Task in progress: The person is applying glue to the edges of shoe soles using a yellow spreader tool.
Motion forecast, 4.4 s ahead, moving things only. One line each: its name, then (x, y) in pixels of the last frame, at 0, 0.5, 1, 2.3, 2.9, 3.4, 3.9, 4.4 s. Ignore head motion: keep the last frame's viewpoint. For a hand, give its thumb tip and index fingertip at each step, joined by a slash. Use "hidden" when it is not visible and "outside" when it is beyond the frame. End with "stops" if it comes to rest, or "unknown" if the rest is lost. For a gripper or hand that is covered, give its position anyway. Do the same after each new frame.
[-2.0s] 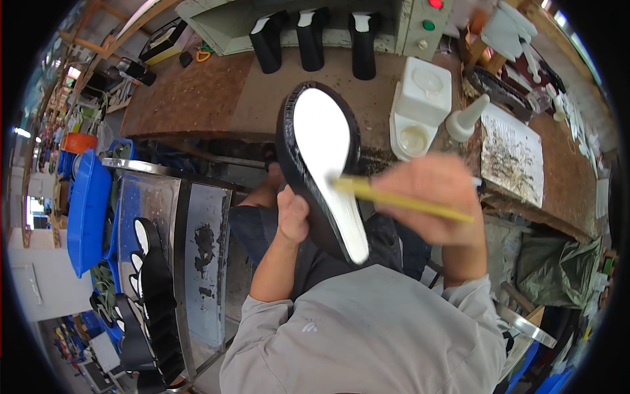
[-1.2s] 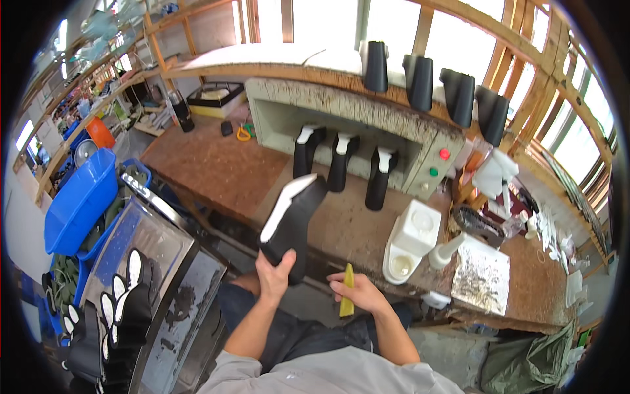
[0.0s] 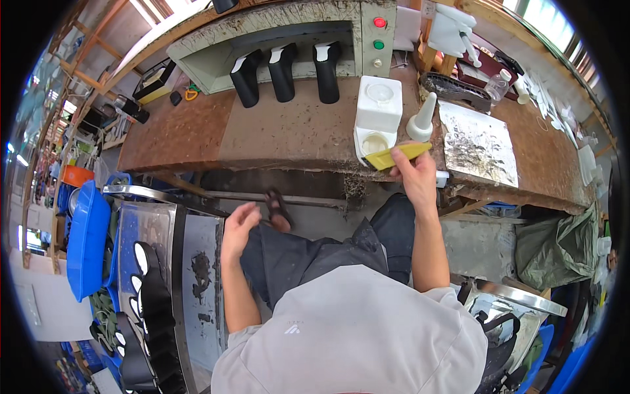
yellow glue brush: (397, 156) (378, 130) hidden hidden hidden (377, 131) stops
right hand: (394, 149)/(395, 147) (385, 123)/(401, 122) (216, 182)/(223, 172) (222, 236)/(232, 231) (270, 221)/(276, 218) (250, 226)/(258, 225) (240, 231)/(250, 230) (242, 229)/(252, 227)

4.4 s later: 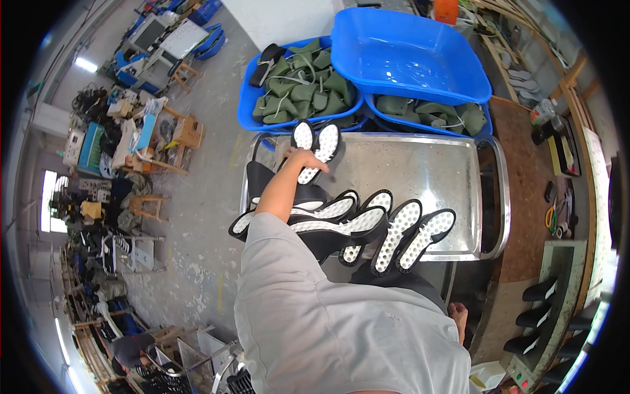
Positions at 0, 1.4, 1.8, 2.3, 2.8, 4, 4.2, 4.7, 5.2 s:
yellow glue brush: (478, 382) (478, 382) (478, 382) (478, 382) (478, 382) (460, 393) (469, 391) stops
black wedge sole with white base: (322, 152) (520, 277) (499, 329) (460, 362) (463, 349) (451, 351) (450, 355) stops
black wedge sole with white base: (301, 143) (527, 264) (521, 268) stops
left hand: (325, 172)/(304, 158) (513, 291)/(519, 269) (491, 344)/(501, 332) (483, 362)/(490, 364) (443, 366)/(462, 360) (456, 358)/(473, 351) (455, 359)/(469, 354) stops
right hand: (451, 304)/(450, 306) (449, 363)/(445, 362) (477, 355)/(488, 350) (440, 370)/(457, 381) (445, 375)/(464, 373) (463, 390)/(465, 388) (467, 390)/(468, 389) stops

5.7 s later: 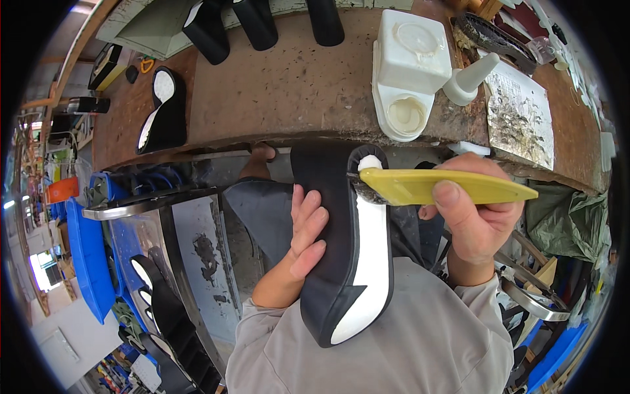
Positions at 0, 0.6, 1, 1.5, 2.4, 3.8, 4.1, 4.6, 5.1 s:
yellow glue brush: (443, 187) (434, 279) (422, 311) (408, 319) (391, 343) (391, 381) (421, 347) (466, 141) (428, 126)
black wedge sole with white base: (345, 246) (333, 268) (327, 266) (323, 254) (332, 242) (337, 264) (324, 254) (303, 188) (311, 177)
left hand: (351, 235)/(321, 241) (337, 260)/(308, 275) (337, 258)/(298, 274) (333, 229)/(294, 250) (335, 221)/(304, 212) (354, 276)/(350, 230) (349, 267)/(343, 210) (300, 240)/(305, 173) (289, 201)/(316, 167)
right hand: (438, 189)/(439, 171) (420, 278)/(430, 264) (408, 309)/(416, 301) (396, 318)/(402, 309) (382, 341)/(386, 333) (405, 373)/(393, 374) (411, 349)/(404, 347) (458, 147)/(454, 141) (421, 127)/(420, 123)

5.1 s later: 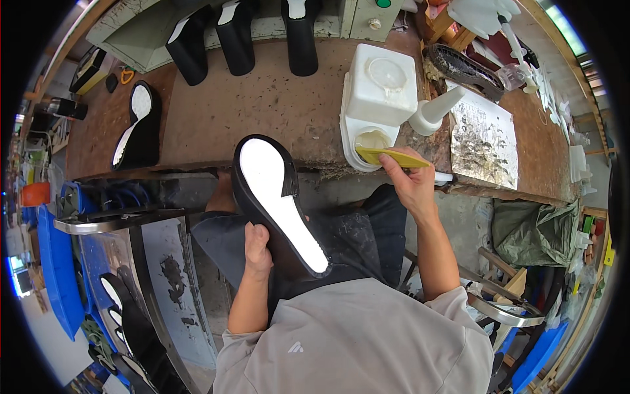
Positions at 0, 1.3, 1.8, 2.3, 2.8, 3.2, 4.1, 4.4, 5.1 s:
yellow glue brush: (392, 157) (385, 326) (400, 372) (421, 350) (376, 329) (345, 229) (366, 188) (392, 178) (416, 157)
black wedge sole with white base: (279, 205) (248, 223) (253, 220) (259, 219) (271, 232) (273, 181) hidden hidden hidden
black wedge sole with white base: (138, 126) (138, 126) (138, 126) (138, 126) (138, 126) (138, 126) hidden hidden (134, 138)
left hand: (258, 228)/(283, 195) (251, 287)/(241, 196) (201, 259)/(213, 194) (212, 261)/(229, 194) (245, 281)/(260, 205) (235, 178)/(283, 150) unknown
right hand: (385, 158)/(385, 154) (380, 347)/(378, 319) (408, 366)/(401, 361) (412, 365)/(409, 352) (365, 322)/(352, 311) (328, 229)/(323, 223) (349, 176)/(345, 168) (382, 155)/(376, 150) (411, 157)/(406, 150)

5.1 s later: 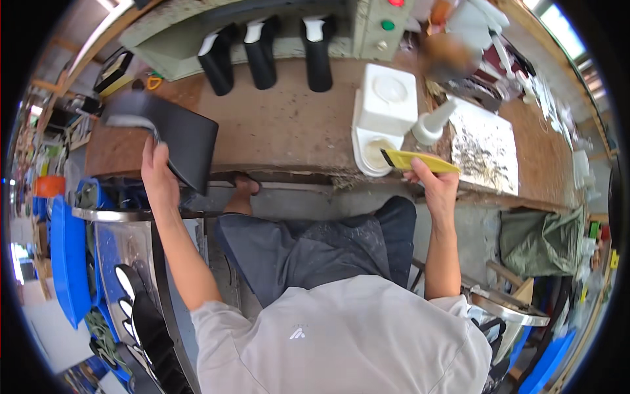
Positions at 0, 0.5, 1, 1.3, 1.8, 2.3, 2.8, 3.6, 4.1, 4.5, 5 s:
yellow glue brush: (418, 162) (398, 165) (413, 177) (397, 186) (394, 241) (387, 284) (385, 292) (384, 308) (376, 330) (384, 331) (402, 341)
black wedge sole with white base: (167, 136) (282, 215) (316, 232) (327, 255) (316, 268) (311, 266) (314, 255) (327, 248) (334, 260) (340, 283) (332, 267)
left hand: (175, 146)/(168, 132) (322, 211)/(291, 181) (332, 215)/(297, 204) (331, 244)/(311, 231) (301, 281)/(299, 268) (309, 264)/(286, 267) (301, 256)/(289, 256) (324, 234)/(301, 227) (337, 246)/(324, 223) (349, 286)/(350, 246) (343, 282)/(353, 239)
right hand: (414, 161)/(410, 156) (390, 164)/(390, 160) (408, 172)/(405, 170) (392, 188)/(393, 177) (380, 248)/(387, 228) (372, 288)/(375, 275) (371, 298)/(374, 284) (370, 313)/(374, 298) (364, 335)/(364, 322) (381, 336)/(376, 322) (386, 338)/(384, 330)

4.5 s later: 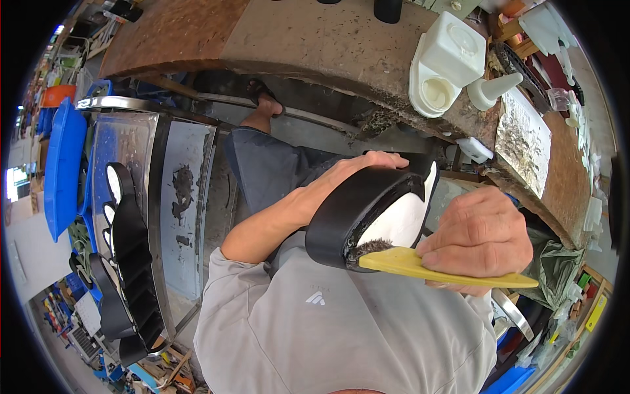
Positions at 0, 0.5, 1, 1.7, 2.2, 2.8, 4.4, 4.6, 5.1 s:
yellow glue brush: (443, 270) (463, 287) (460, 242) (480, 112) (452, 111) (458, 78) (526, 232) (490, 255) (501, 217)
black wedge sole with white base: (372, 212) (369, 190) (344, 180) (293, 75) (332, 103) (373, 111) (346, 116) (348, 115) (359, 106)
left hand: (384, 217)/(399, 168) (382, 208)/(402, 162) (322, 150)/(346, 127) (263, 99)/(304, 72) (308, 108)/(331, 96) (351, 139)/(369, 136) (299, 104)/(338, 75) (300, 106)/(339, 77) (331, 131)/(347, 88)
right hand: (434, 277)/(439, 254) (443, 280)/(445, 268) (458, 268)/(460, 245) (478, 112)/(475, 107) (446, 106)/(444, 105) (449, 80)/(445, 72) (526, 261)/(516, 254) (493, 267)/(488, 252) (484, 228)/(483, 219)

